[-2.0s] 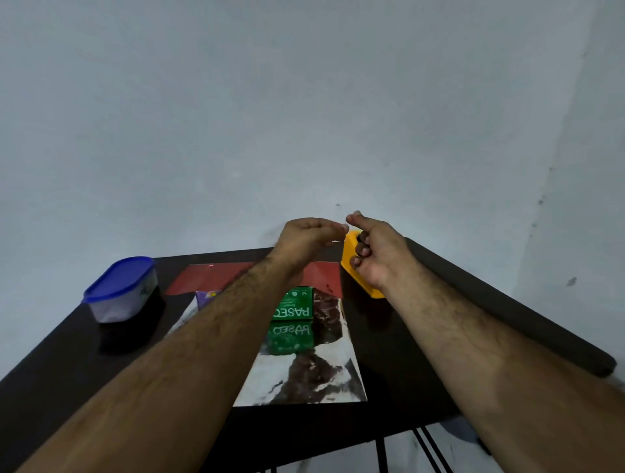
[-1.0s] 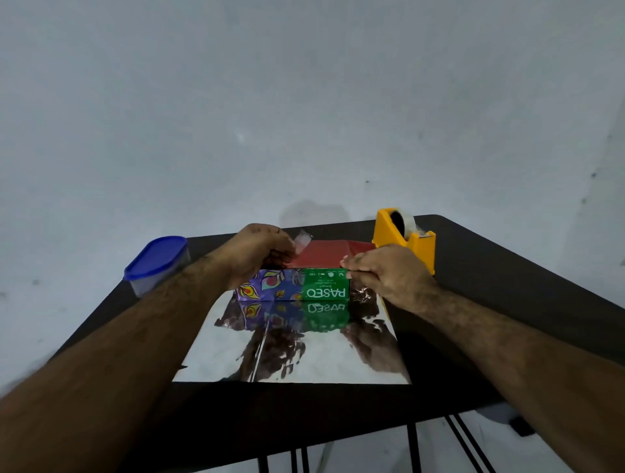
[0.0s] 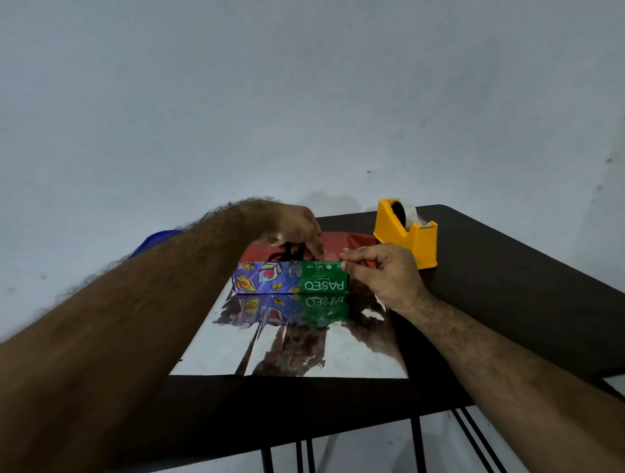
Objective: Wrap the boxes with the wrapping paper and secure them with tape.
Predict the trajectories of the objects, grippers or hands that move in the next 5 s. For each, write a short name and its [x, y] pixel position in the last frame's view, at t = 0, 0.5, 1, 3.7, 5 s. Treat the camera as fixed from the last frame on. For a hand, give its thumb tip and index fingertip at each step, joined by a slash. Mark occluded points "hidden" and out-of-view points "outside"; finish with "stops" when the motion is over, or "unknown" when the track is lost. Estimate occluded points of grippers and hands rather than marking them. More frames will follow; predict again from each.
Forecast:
purple and green Paseo tissue box: [291, 277] [291, 278] [299, 285] [255, 273] [292, 277]
red and silver foil wrapping paper: [293, 318] [294, 318] [300, 318] [341, 323] [294, 319]
left hand: [318, 260]/[311, 259] [323, 259]/[304, 253] [332, 260]/[335, 257] [380, 221]/[392, 216] [237, 271]/[235, 257]
right hand: [345, 265]/[345, 254] [345, 266]/[345, 254] [347, 266]/[345, 254] [418, 239]/[429, 241] [276, 240]/[278, 244]

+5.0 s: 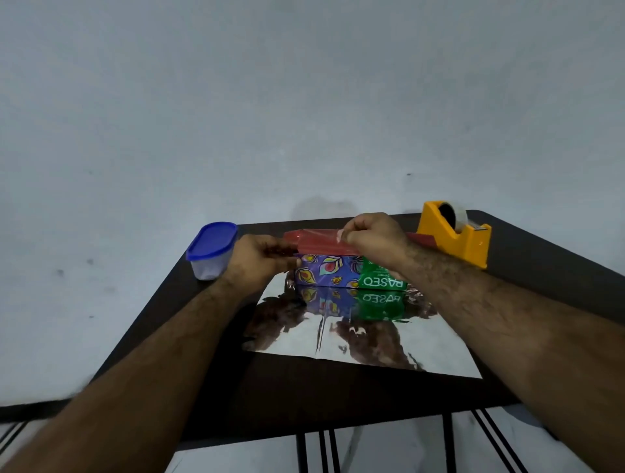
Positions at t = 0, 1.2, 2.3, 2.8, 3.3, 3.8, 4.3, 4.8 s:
purple and green Paseo tissue box: [350, 271] [350, 271] [352, 271] [350, 272] [341, 271] [332, 271] stops
strip of clear tape: [325, 236] [307, 243] [312, 237] [309, 224] [302, 232] [305, 225] [319, 247] [323, 252]
left hand: [297, 263]/[295, 249] [291, 266]/[295, 248] [299, 240]/[300, 244] [295, 227]/[296, 229] [284, 236]/[293, 236] [291, 225]/[293, 229] [307, 248]/[304, 245] [316, 248]/[303, 255]
right hand: [338, 235]/[341, 239] [316, 253]/[317, 249] [317, 241]/[318, 235] [348, 264]/[348, 235] [348, 271]/[339, 245] [349, 262]/[338, 254] stops

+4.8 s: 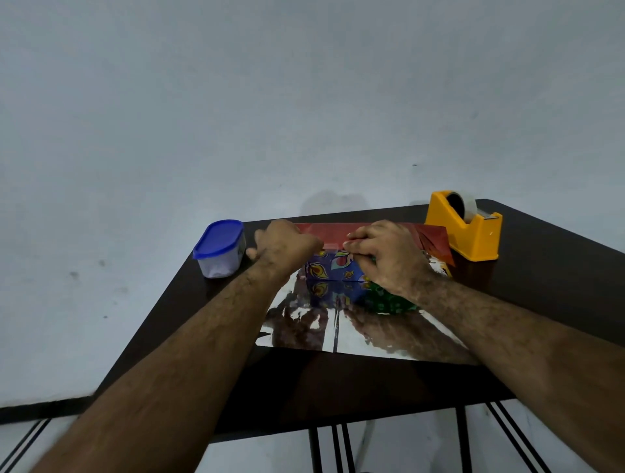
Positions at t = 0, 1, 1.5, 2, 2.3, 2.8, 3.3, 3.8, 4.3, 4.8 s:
purple and green Paseo tissue box: [342, 265] [342, 266] [332, 266] [336, 266] [334, 268] [336, 264] [341, 266] [355, 266] [355, 281] hidden
red and silver foil wrapping paper: [359, 307] [359, 307] [357, 306] [360, 306] [356, 307] [356, 304] [361, 306] [364, 303] [367, 292] [373, 274]
left hand: [323, 242]/[310, 250] [326, 252]/[326, 243] [312, 240]/[305, 244] [320, 242]/[325, 239] [319, 252]/[320, 247] [302, 249]/[305, 241] [318, 231]/[323, 220] [321, 227]/[322, 221] [336, 214]/[321, 225] [324, 227]/[332, 203]
right hand: [355, 256]/[345, 248] [352, 256]/[346, 245] [330, 251]/[328, 239] [334, 237]/[337, 236] [332, 253]/[332, 244] [337, 260]/[333, 237] [343, 264]/[339, 235] [360, 277]/[367, 230] [355, 253]/[365, 239] [348, 262]/[347, 238]

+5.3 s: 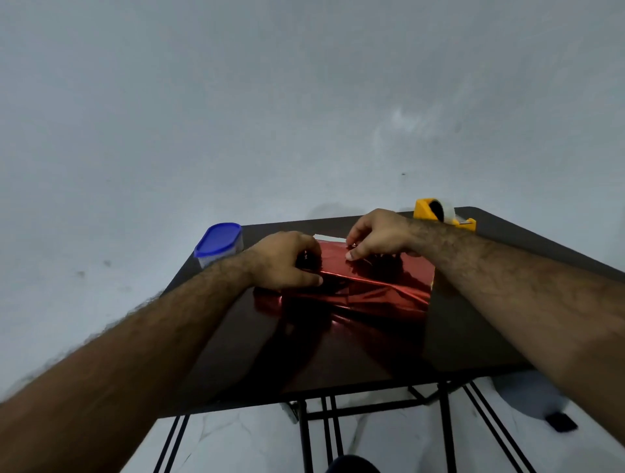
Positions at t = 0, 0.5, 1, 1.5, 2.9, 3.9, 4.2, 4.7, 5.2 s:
red and silver foil wrapping paper: [344, 281] [350, 292] [355, 301] [357, 305] [348, 276] [357, 279] [360, 275] [362, 272] [353, 273]
left hand: [323, 279]/[319, 259] [326, 270]/[320, 258] [320, 253]/[313, 251] [321, 259]/[318, 255] [320, 222]/[320, 203] [361, 313]/[351, 269] [365, 309]/[353, 268] [369, 301]/[340, 274] [353, 293]/[328, 274]
right hand: [346, 257]/[346, 244] [344, 284]/[335, 258] [331, 277]/[342, 268] [344, 261]/[348, 268] [390, 234]/[386, 227] [381, 221]/[382, 215] [374, 224]/[372, 220] [391, 232]/[374, 230] [366, 294]/[365, 272]

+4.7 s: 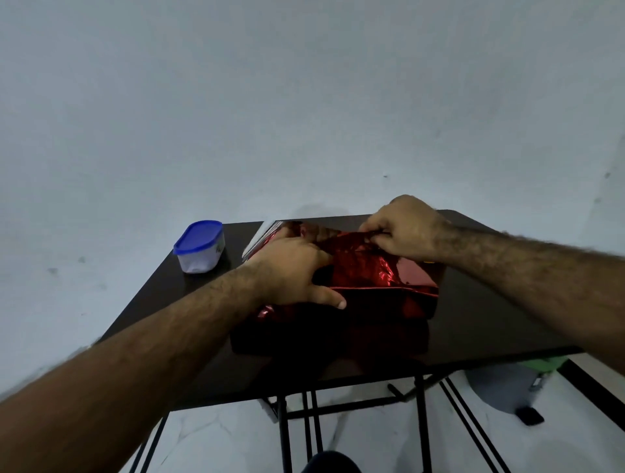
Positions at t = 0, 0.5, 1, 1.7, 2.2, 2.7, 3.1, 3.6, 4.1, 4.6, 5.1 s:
red and silver foil wrapping paper: [342, 273] [332, 274] [329, 278] [330, 271] [327, 270] [319, 270] [319, 268] [326, 268] [331, 268] [335, 261] [337, 259]
left hand: [347, 301]/[321, 275] [333, 293]/[309, 274] [317, 295]/[329, 259] [320, 286]/[329, 251] [321, 284]/[323, 247] [298, 267]/[263, 280] [244, 267]/[259, 248] [314, 250]/[311, 237] [333, 274]/[327, 261] [333, 264]/[326, 256] [336, 267]/[331, 257]
right hand: [370, 234]/[354, 232] [344, 295]/[345, 272] [404, 227]/[389, 221] [413, 246]/[398, 244] [337, 290]/[329, 255] [337, 280]/[332, 255] [337, 278]/[329, 253] [339, 279]/[331, 253] [339, 279]/[338, 257] [341, 271]/[343, 253] [347, 267]/[346, 249]

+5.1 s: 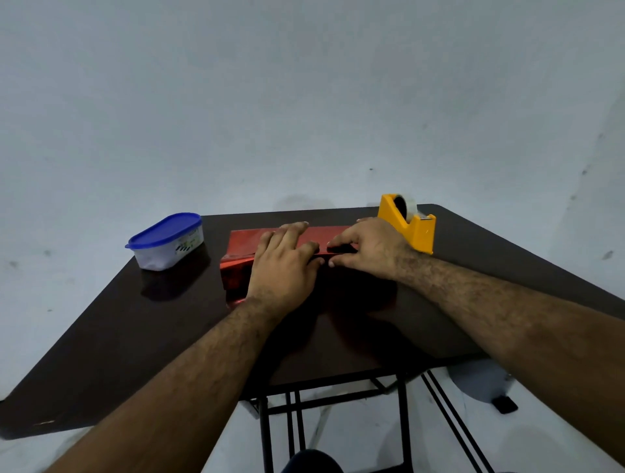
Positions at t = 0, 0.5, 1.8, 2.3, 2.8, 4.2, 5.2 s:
strip of clear tape: hidden hidden [415, 209] [420, 210] [423, 212] [402, 194] [369, 200]
right hand: [329, 259]/[327, 241] [330, 261]/[331, 240] [423, 211]/[421, 209] [428, 215]/[430, 210] [430, 217]/[431, 215] [401, 191]/[401, 194] [371, 215]/[365, 197]

